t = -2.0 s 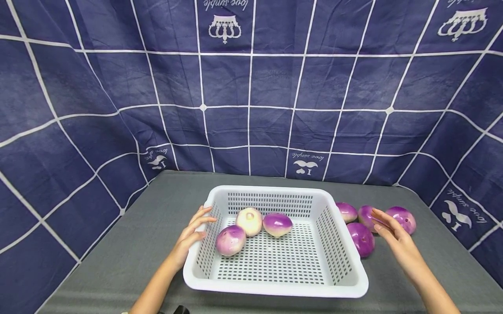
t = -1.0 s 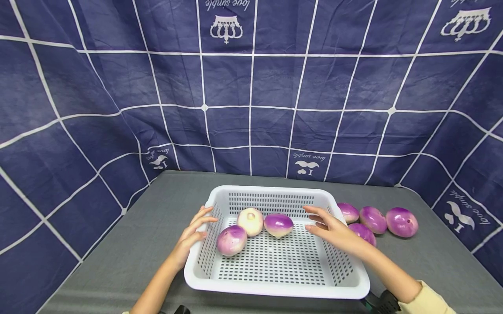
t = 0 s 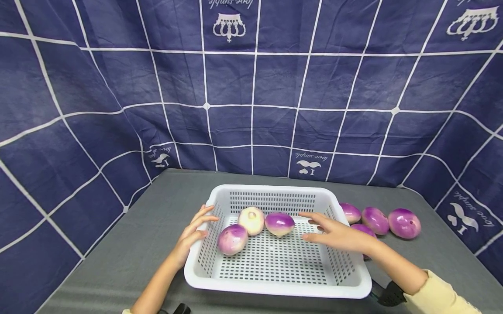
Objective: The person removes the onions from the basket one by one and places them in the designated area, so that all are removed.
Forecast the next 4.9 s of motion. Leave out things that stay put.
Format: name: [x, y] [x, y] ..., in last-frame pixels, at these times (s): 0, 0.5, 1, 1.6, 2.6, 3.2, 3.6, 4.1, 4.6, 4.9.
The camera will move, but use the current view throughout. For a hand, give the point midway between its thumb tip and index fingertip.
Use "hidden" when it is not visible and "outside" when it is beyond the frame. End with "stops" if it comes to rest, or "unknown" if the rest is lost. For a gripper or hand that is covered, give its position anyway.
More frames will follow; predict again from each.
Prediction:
dark purple onion: [280, 223] [280, 223] [280, 223] [280, 223] [279, 223] [281, 221] [284, 209] [294, 203] [305, 197] [322, 187]
right hand: [300, 227] [311, 216] [287, 204] [271, 211] [273, 219] [275, 221] [279, 209] [290, 204] [304, 194] [324, 185]

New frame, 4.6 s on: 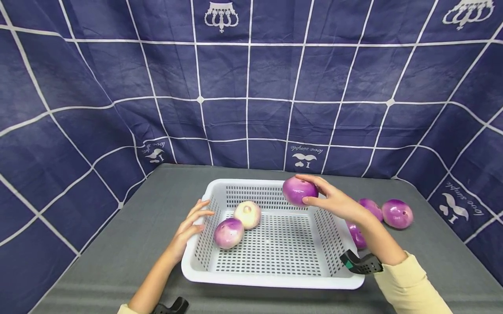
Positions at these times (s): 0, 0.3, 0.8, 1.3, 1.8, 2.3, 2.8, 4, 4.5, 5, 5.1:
dark purple onion: [300, 191] [317, 181] [348, 183] [373, 201] [384, 223] [388, 228] [390, 233] [382, 235] stops
right hand: [299, 189] [319, 179] [354, 183] [380, 201] [388, 220] [395, 226] [397, 231] [397, 224] [384, 220] [343, 205] [336, 202]

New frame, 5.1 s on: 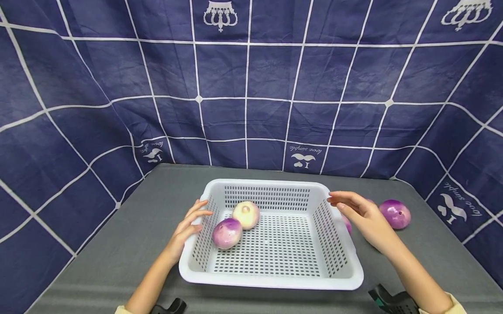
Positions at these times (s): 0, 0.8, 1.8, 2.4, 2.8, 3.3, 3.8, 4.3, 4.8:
pinkish purple onion: [227, 234] [227, 234] [227, 234] [227, 234] [227, 234] [227, 234] [229, 233] [234, 221] [250, 205]
right hand: [335, 202] [295, 193] [240, 193] [219, 214] [217, 224] [217, 227] [220, 231] [226, 220] [246, 203]

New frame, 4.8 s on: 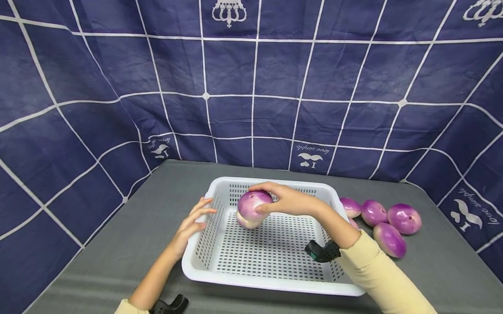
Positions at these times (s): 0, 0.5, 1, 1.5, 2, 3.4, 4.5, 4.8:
pinkish purple onion: [255, 205] [276, 197] [293, 189] [320, 180] [351, 179] [418, 218] [410, 241] [409, 240]
right hand: [250, 202] [273, 194] [296, 184] [328, 176] [364, 177] [430, 220] [420, 241] [417, 239]

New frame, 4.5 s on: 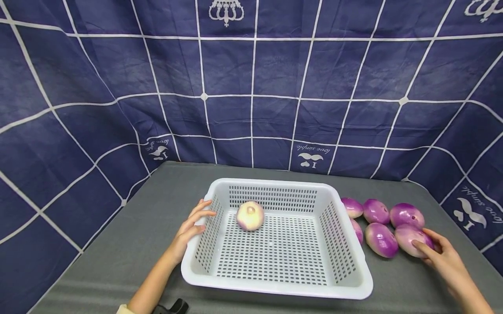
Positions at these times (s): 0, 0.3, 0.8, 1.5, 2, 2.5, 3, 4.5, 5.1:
right hand: [424, 241] [421, 239] [422, 241] [423, 240] [423, 229] [405, 223] [377, 215] [306, 188] [267, 181]

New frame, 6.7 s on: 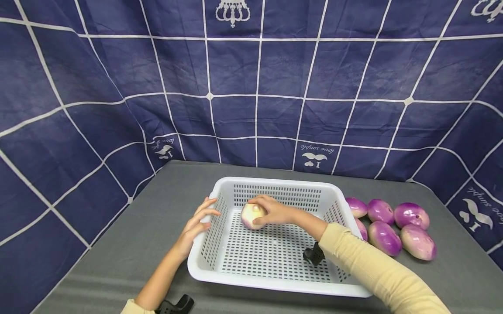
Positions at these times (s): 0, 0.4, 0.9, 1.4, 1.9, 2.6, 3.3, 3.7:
pale white and purple onion: [254, 215] [255, 218] [267, 202] [281, 198] [298, 187] [353, 181] [384, 220] [389, 240]
right hand: [248, 215] [249, 216] [260, 199] [276, 193] [298, 181] [361, 177] [395, 216] [398, 236]

